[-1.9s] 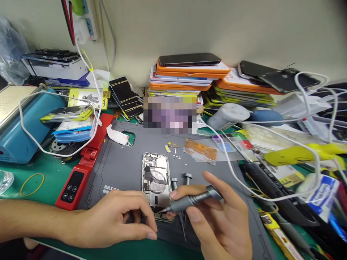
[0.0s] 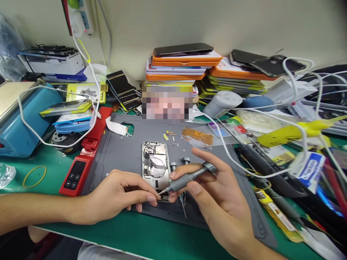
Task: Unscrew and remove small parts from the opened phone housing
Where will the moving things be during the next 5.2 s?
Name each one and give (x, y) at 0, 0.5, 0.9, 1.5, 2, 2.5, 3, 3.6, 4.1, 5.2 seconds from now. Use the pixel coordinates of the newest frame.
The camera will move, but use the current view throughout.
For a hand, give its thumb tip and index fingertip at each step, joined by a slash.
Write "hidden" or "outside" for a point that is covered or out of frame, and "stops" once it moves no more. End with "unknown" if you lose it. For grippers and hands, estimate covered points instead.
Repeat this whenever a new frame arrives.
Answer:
grey precision screwdriver: (187, 179) (183, 175) (184, 177) (185, 175) (185, 177) (184, 177) (182, 177) (181, 178) (181, 178) (194, 192)
left hand: (156, 198)/(157, 203) (159, 203)/(159, 202) (159, 202)/(160, 203) (156, 199)/(162, 202) (157, 200)/(160, 203) (160, 202)/(162, 205) (159, 205)/(161, 208) (158, 201)/(160, 205) (159, 204)/(160, 207) (146, 168)/(142, 186)
right hand: (194, 178)/(194, 153) (192, 173)/(189, 149) (193, 174)/(190, 150) (193, 171)/(191, 148) (194, 175)/(192, 150) (193, 172)/(190, 150) (191, 171)/(186, 150) (190, 171)/(184, 150) (189, 172)/(185, 151) (194, 196)/(208, 178)

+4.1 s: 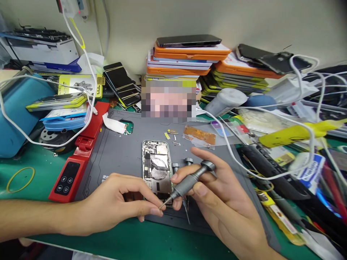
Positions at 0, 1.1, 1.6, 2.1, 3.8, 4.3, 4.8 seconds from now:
grey precision screwdriver: (188, 183) (205, 201) (188, 203) (186, 204) (178, 208) hidden hidden
left hand: (163, 212)/(163, 214) (148, 171)/(143, 190) (151, 181)/(147, 198) (153, 187)/(149, 202) (154, 195)/(150, 208) (155, 198)/(150, 209) (155, 199)/(150, 210)
right hand: (197, 176)/(192, 152) (201, 203)/(230, 189) (188, 205)/(184, 189) (204, 202)/(183, 196) (196, 217)/(172, 216) unknown

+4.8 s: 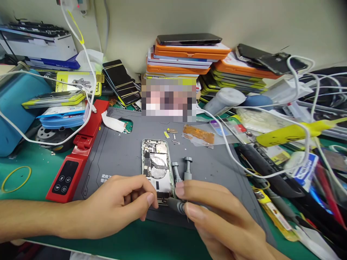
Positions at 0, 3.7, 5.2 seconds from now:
grey precision screwdriver: hidden (214, 211) (185, 191)
left hand: (154, 198)/(150, 209) (160, 217)/(159, 224) (124, 146)/(119, 147)

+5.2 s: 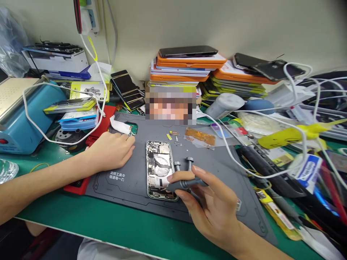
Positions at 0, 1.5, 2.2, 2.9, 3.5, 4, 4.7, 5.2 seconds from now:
grey precision screwdriver: (185, 184) (179, 186) (183, 183) (198, 180) (199, 192) (195, 191) (197, 193) (199, 189)
left hand: (131, 147)/(125, 148) (130, 143)/(124, 148) (150, 188)/(155, 186) (131, 135)/(125, 141) (129, 135)/(126, 138) (135, 146)/(131, 145) (130, 145)/(132, 146) (155, 192)/(159, 186)
right hand: (178, 191)/(195, 172) (182, 192)/(174, 174) (181, 189)/(192, 169) (194, 186)/(203, 164) (190, 188)/(183, 178) (196, 196)/(183, 183) (188, 191)/(181, 177) (193, 195)/(220, 181)

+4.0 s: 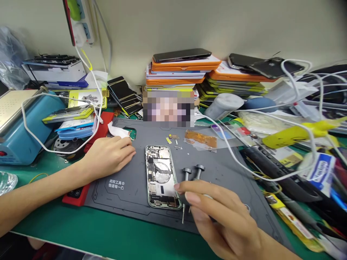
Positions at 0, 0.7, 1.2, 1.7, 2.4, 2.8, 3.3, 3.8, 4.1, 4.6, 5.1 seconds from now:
grey precision screwdriver: (196, 201) (199, 203) (200, 199) (192, 209) (210, 184) (217, 178) (215, 190) (192, 213) (190, 214) (194, 213) (188, 213)
left hand: (134, 152)/(130, 151) (129, 152)/(131, 152) (156, 201)/(160, 195) (153, 204)/(155, 208) (128, 146)/(126, 150) (129, 149)/(131, 152) (127, 147)/(132, 152) (141, 166)/(141, 166) (147, 186)/(145, 188) (159, 206)/(154, 195) (157, 201)/(153, 192)
right hand: (199, 206)/(182, 193) (190, 200)/(181, 186) (195, 205)/(220, 192) (190, 214)/(202, 206) (217, 174)/(213, 149) (217, 172)/(213, 151) (196, 179)/(187, 164) (169, 201)/(173, 200) (169, 201)/(175, 206) (174, 200)/(172, 205) (170, 207)/(177, 208)

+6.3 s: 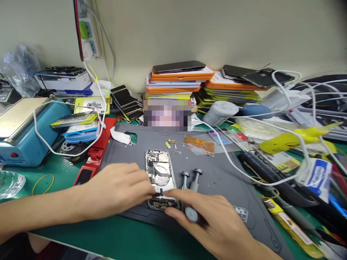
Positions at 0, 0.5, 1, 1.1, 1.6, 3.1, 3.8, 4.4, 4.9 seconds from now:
grey precision screwdriver: (194, 215) (203, 185) (204, 182) (204, 183) (189, 187) (173, 209) (176, 207) (199, 203) (206, 179)
small black phone component: (134, 162) (124, 147) (123, 153) stops
left hand: (151, 194)/(150, 192) (123, 145)/(119, 144) (118, 155)/(118, 151) (118, 156)/(120, 150) (146, 194)/(138, 194) (154, 207)/(143, 201) (152, 206)/(148, 202) (135, 183)/(128, 186) (120, 168)/(118, 172)
right hand: (173, 205)/(167, 197) (197, 187)/(182, 175) (196, 185)/(189, 175) (194, 185)/(188, 175) (187, 185)/(176, 170) (172, 209)/(155, 191) (176, 211)/(165, 189) (196, 204)/(208, 186) (206, 177)/(209, 151)

